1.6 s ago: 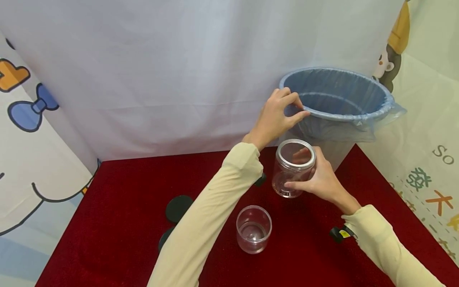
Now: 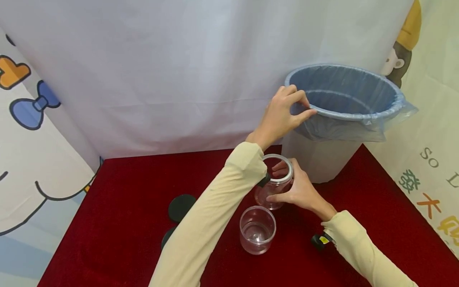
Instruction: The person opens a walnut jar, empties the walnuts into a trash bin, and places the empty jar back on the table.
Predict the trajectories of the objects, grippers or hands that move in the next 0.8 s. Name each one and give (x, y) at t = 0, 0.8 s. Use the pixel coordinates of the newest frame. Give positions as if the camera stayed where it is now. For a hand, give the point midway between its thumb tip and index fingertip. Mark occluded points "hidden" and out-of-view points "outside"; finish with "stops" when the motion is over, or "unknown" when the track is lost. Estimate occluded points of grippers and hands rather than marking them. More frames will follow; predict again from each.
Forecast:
clear plastic jar with silver rim: (273, 182) (264, 185)
right hand: (268, 179) (258, 183)

